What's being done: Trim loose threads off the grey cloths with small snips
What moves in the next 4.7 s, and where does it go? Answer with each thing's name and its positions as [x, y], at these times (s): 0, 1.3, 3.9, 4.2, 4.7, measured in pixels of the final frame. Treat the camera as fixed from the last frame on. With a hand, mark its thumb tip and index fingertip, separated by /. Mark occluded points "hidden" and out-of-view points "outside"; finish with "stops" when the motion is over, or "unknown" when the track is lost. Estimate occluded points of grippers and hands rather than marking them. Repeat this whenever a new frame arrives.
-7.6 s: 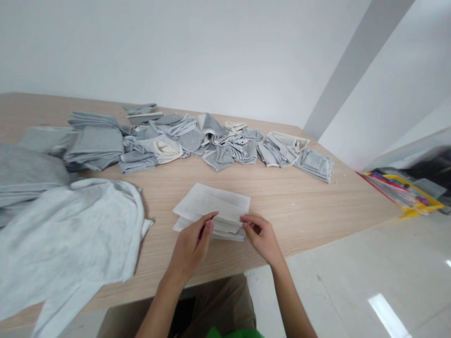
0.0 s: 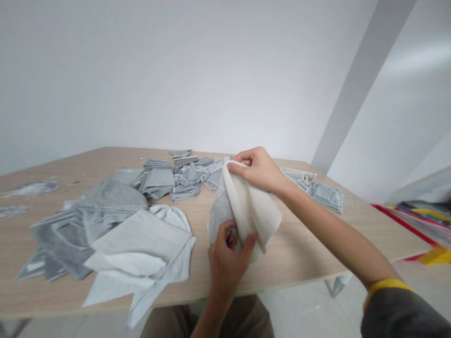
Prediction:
grey cloth with cream reverse: [245, 208] [251, 213] [246, 237] [246, 237] [247, 233]
small purple thread snips: [230, 240] [169, 188] [241, 272] [272, 272] [274, 262]
left hand: [251, 233]/[236, 227] [184, 192]/[183, 181] [254, 267]/[253, 264] [278, 275]/[277, 258] [283, 261]/[282, 262]
right hand: [229, 166]/[229, 171] [295, 174]/[295, 174] unknown

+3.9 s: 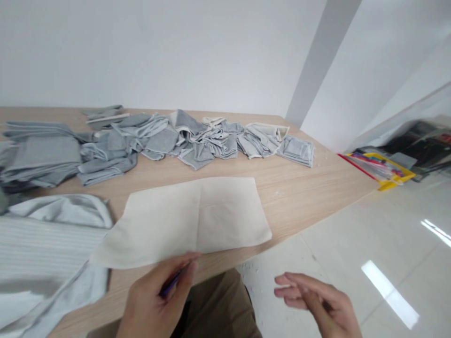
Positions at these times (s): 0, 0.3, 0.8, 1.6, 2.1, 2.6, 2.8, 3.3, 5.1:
grey cloth with cream reverse: [192, 221] [192, 221] [195, 215] [178, 227] [176, 226] [175, 227] [178, 227] [178, 228] [152, 226]
small purple thread snips: [173, 282] [229, 256] [234, 240] [221, 236] [216, 241] [192, 258] [178, 260] [188, 268] [72, 310]
left hand: [195, 268]/[197, 260] [237, 257]/[236, 237] [244, 237]/[244, 237] [233, 231]/[227, 246] [227, 235]/[227, 245] [208, 245]/[211, 236] [189, 255]/[192, 243] [201, 284]/[197, 239] [101, 288]/[107, 275]

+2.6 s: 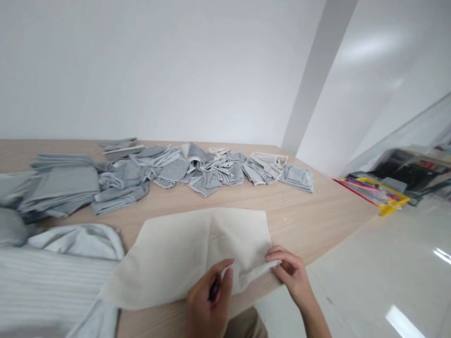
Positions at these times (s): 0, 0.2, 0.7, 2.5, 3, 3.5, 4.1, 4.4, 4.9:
grey cloth with cream reverse: [197, 253] [199, 254] [200, 255] [168, 256] [169, 255] [172, 259] [174, 261] [173, 266] [170, 265]
small purple thread snips: [215, 288] [199, 293] [208, 303] outside [136, 314] [130, 306] [174, 214] [171, 215] [143, 279]
left hand: [231, 273]/[232, 264] [210, 286]/[211, 272] [222, 324]/[216, 268] [123, 326]/[122, 314] [133, 312]/[139, 308] [129, 299]/[137, 283] [190, 220]/[183, 198] [183, 225]/[176, 223] [134, 283]/[151, 268]
right hand: [271, 264]/[266, 261] [277, 277]/[269, 268] [274, 266]/[267, 257] [209, 211]/[204, 199] [197, 210]/[198, 208] [190, 213]/[194, 212] [205, 211]/[197, 212] [214, 215]/[199, 221] [202, 286]/[176, 284]

